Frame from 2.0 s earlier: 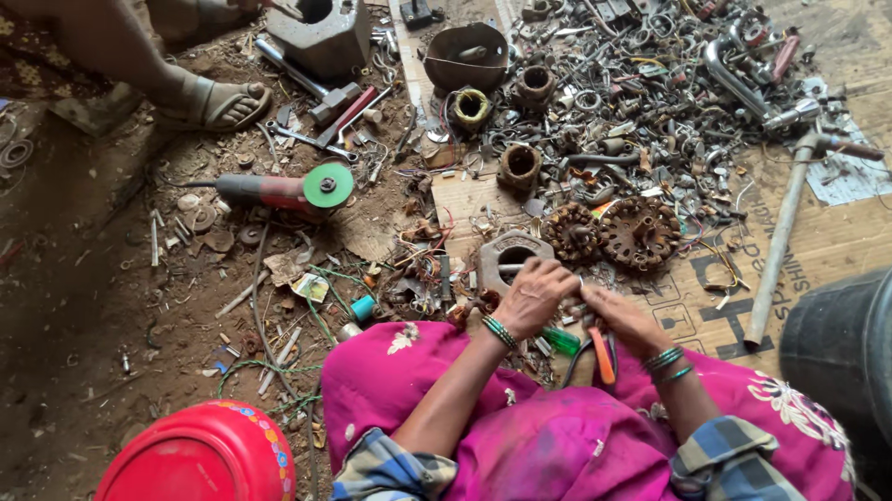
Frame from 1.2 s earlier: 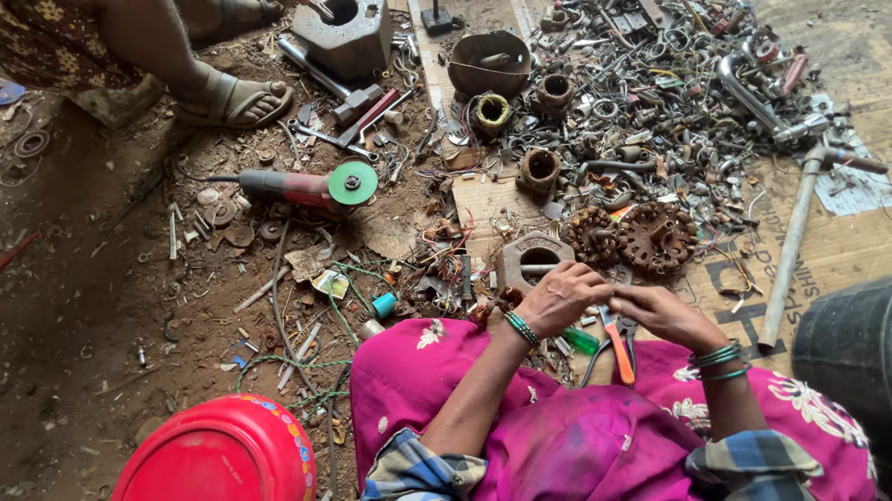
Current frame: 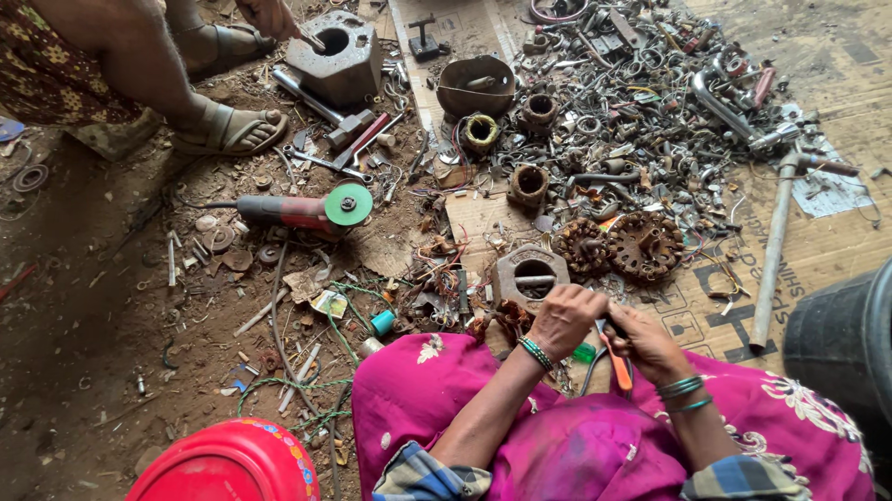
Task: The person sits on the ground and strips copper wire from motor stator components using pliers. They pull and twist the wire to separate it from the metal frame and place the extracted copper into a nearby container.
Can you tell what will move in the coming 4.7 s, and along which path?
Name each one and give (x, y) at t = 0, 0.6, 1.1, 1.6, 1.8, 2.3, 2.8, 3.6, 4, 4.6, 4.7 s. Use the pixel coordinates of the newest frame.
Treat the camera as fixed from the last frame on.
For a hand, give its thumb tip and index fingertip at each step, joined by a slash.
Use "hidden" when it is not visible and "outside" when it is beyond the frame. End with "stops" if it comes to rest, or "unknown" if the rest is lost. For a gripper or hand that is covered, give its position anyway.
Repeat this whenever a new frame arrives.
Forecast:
small copper wire bundle: (609, 319) (557, 291) (562, 279) (567, 266) (571, 289) (576, 284) (570, 289) (561, 298) (569, 293) (580, 285) (582, 284)
left hand: (597, 300)/(595, 302) (559, 274)/(550, 273) (549, 280)/(548, 276) (562, 276)/(555, 277) (567, 281)/(561, 280) (564, 279)/(568, 272) (525, 260)/(525, 258) (565, 280)/(561, 283) (555, 278)/(554, 278) (586, 301)/(576, 256) (589, 314)/(581, 263)
right hand: (614, 308)/(608, 318) (564, 292)/(562, 298) (734, 10)/(672, 15) (577, 260)/(562, 262) (583, 284)/(568, 296) (585, 273)/(577, 291) (537, 279)/(527, 295) (560, 314)/(558, 314) (554, 317)/(558, 312) (583, 295)/(571, 292) (590, 290)/(582, 277)

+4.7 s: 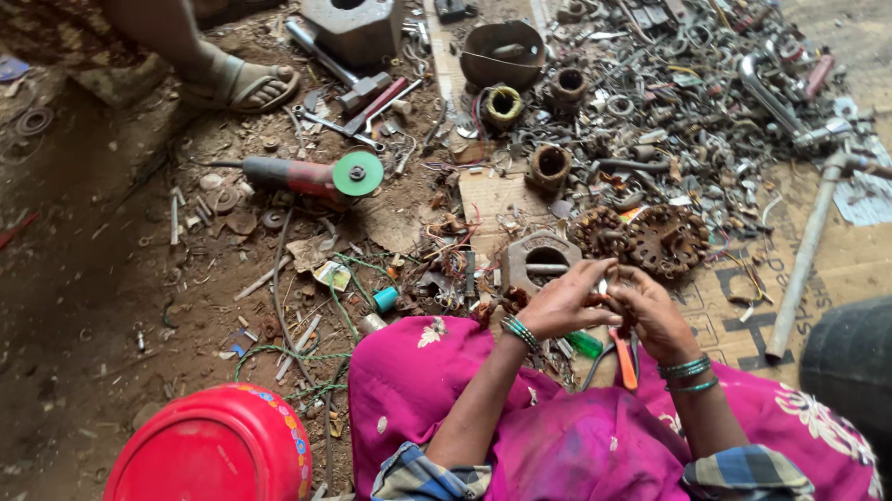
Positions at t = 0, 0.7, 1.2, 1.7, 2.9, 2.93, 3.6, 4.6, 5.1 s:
small copper wire bundle: (610, 280) (647, 270) (633, 287) (595, 257) (629, 272) (629, 270) (608, 264) (633, 271) (641, 267)
left hand: (614, 313)/(613, 258) (603, 263)/(618, 283) (626, 292)/(625, 264) (600, 255)/(599, 264) (613, 283)/(626, 285) (614, 283)/(625, 285) (612, 268)/(607, 269) (603, 284)/(604, 278) (605, 357)/(629, 291)
right hand: (618, 287)/(610, 271) (632, 272)/(618, 270) (627, 285)/(609, 285) (611, 284)/(608, 310) (638, 290)/(624, 303) (638, 290)/(623, 303) (616, 294)/(611, 306) (624, 271)/(629, 275) (631, 268)/(631, 274)

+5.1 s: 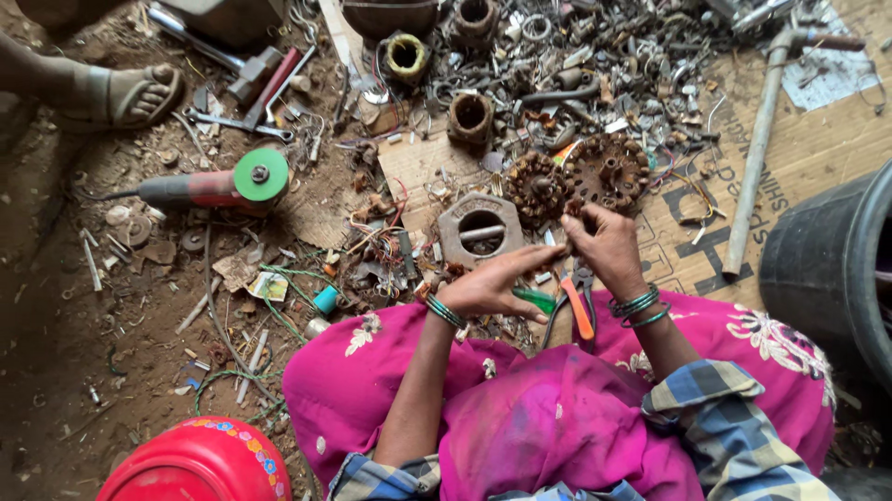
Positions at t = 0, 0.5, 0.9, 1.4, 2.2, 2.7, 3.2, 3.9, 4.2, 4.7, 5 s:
small copper wire bundle: (576, 213) (562, 222) (553, 221) (516, 255) (538, 271) (511, 258) (502, 254) (577, 195) (546, 196) (526, 237) (536, 240)
left hand: (546, 321)/(562, 245) (540, 254)/(545, 241) (536, 235)/(524, 248) (511, 230)/(509, 234) (519, 237)/(520, 222) (509, 224)/(502, 232) (485, 233)/(485, 239) (518, 228)/(525, 233) (538, 247)/(530, 201) (514, 229)/(514, 225) (521, 234)/(522, 230)
right hand: (565, 217)/(568, 222) (549, 224)/(551, 238) (542, 224)/(551, 223) (512, 255)/(515, 238) (536, 244)/(530, 256) (515, 248)/(518, 259) (501, 282)/(509, 276) (589, 220)/(568, 209) (570, 233)/(551, 218) (533, 256)/(540, 227) (552, 233)/(541, 231)

